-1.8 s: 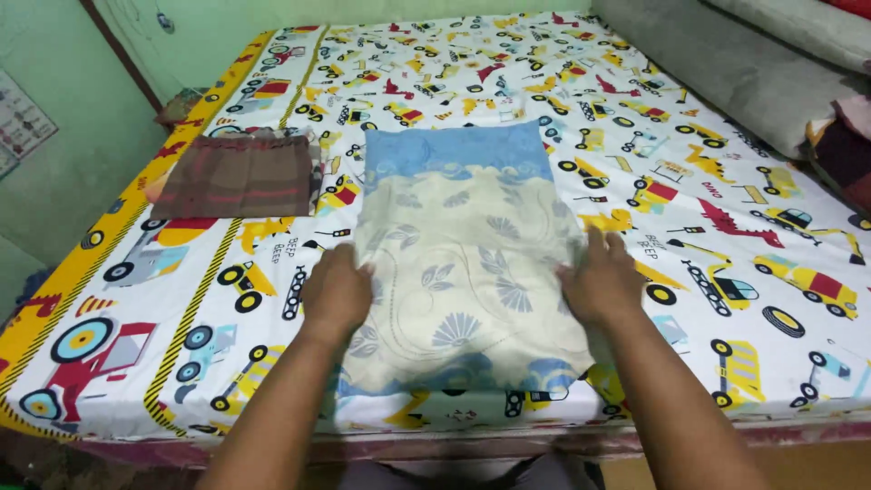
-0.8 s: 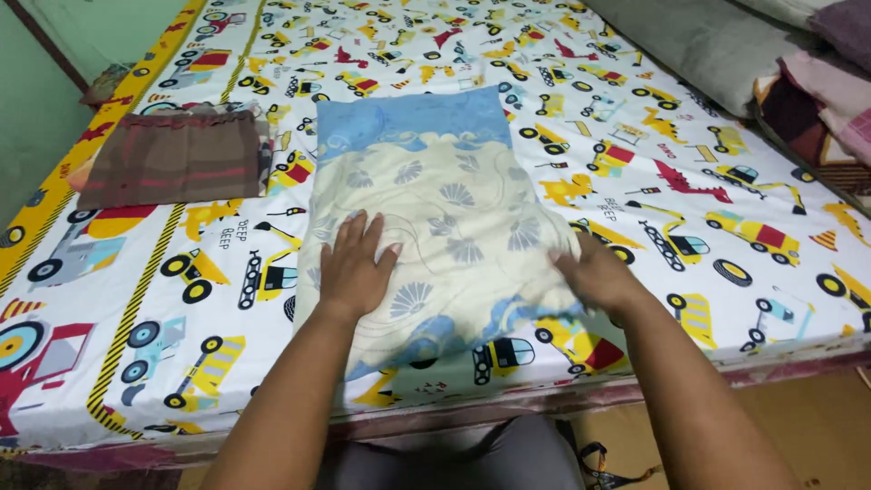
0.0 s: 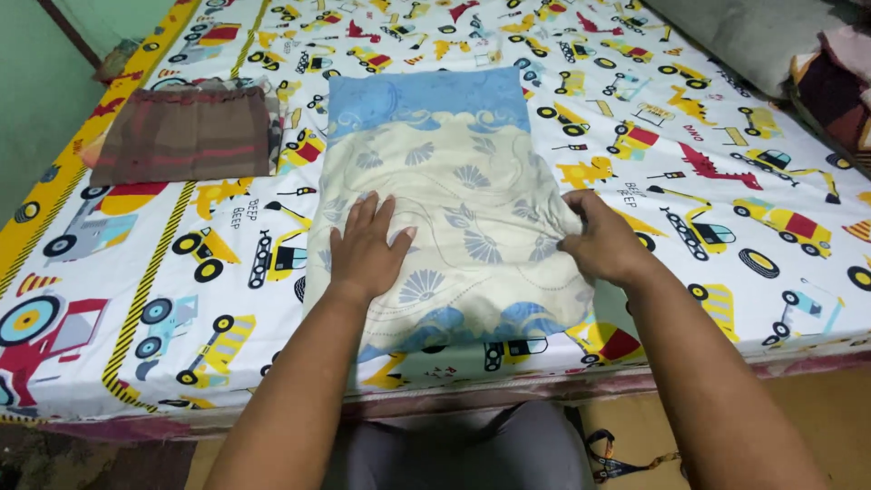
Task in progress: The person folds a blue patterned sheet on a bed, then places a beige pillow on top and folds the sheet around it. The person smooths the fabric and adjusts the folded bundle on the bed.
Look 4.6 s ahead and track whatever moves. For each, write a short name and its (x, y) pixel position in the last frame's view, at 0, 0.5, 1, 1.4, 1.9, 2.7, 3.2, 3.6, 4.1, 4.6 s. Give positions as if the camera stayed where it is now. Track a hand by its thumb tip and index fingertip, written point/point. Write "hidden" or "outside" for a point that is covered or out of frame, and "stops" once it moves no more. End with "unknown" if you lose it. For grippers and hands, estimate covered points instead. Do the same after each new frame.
blue and cream floral pillow: (442, 204) (438, 207) (450, 199) (409, 205) (447, 201) (418, 216) (530, 200) (521, 229) (522, 232) (525, 242)
left hand: (410, 226)/(389, 201) (409, 225)/(388, 204) (489, 250)/(473, 221) (510, 244)/(502, 230) (348, 194)/(342, 202) (320, 146)/(318, 147) (514, 173)/(486, 128) (442, 161)/(399, 160) (486, 181)/(461, 142) (479, 192)/(457, 157)
right hand: (562, 245)/(559, 206) (581, 255)/(583, 226) (540, 265)/(551, 239) (586, 257)/(581, 250) (536, 209)/(558, 201) (536, 139)/(541, 130) (666, 217)/(677, 181) (680, 222)/(703, 199) (701, 241)/(704, 209) (641, 235)/(641, 201)

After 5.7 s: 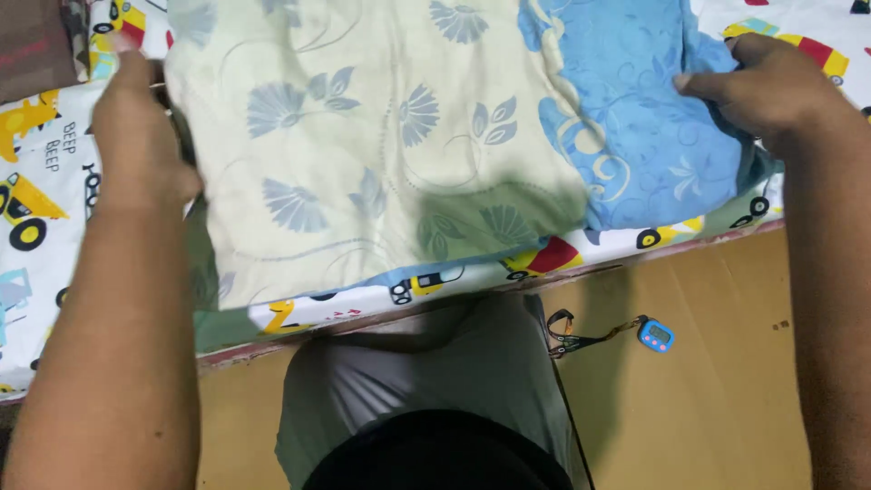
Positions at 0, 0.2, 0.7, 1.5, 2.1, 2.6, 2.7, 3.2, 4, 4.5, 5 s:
blue and cream floral pillow: (456, 116) (442, 129) (414, 167) (407, 136) (443, 135) (404, 90) (413, 128) (435, 139) (430, 138) (444, 129) (438, 145)
left hand: (115, 42)/(180, 63) (150, 40)/(185, 66) (96, 111)/(61, 101) (237, 48)/(213, 28) (209, 16)/(210, 29) outside (73, 23)/(42, 12) (205, 39)/(176, 5) (225, 73)/(191, 27) (234, 72)/(198, 33) (201, 68)/(182, 29)
right hand: (691, 91)/(725, 66) (682, 30)/(707, 31) (673, 67)/(702, 36) (453, 35)/(487, 30) outside outside outside (355, 43)/(373, 9) (326, 21)/(353, 18) outside outside

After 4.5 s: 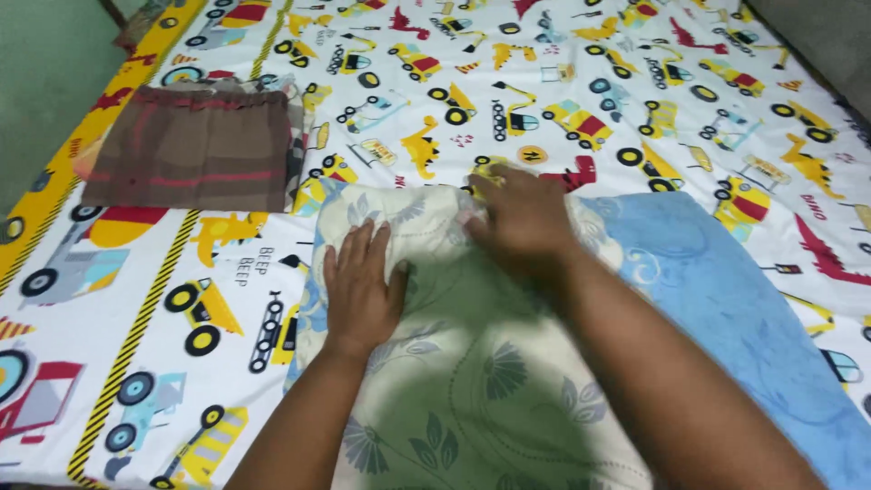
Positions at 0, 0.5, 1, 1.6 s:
blue and cream floral pillow: (551, 333) (537, 341) (535, 171) (525, 269)
left hand: (406, 263)/(386, 226) (377, 250)/(372, 219) outside (251, 260)/(252, 218)
right hand: (466, 222)/(472, 181) (631, 231)/(655, 205) outside (820, 290)/(827, 289)

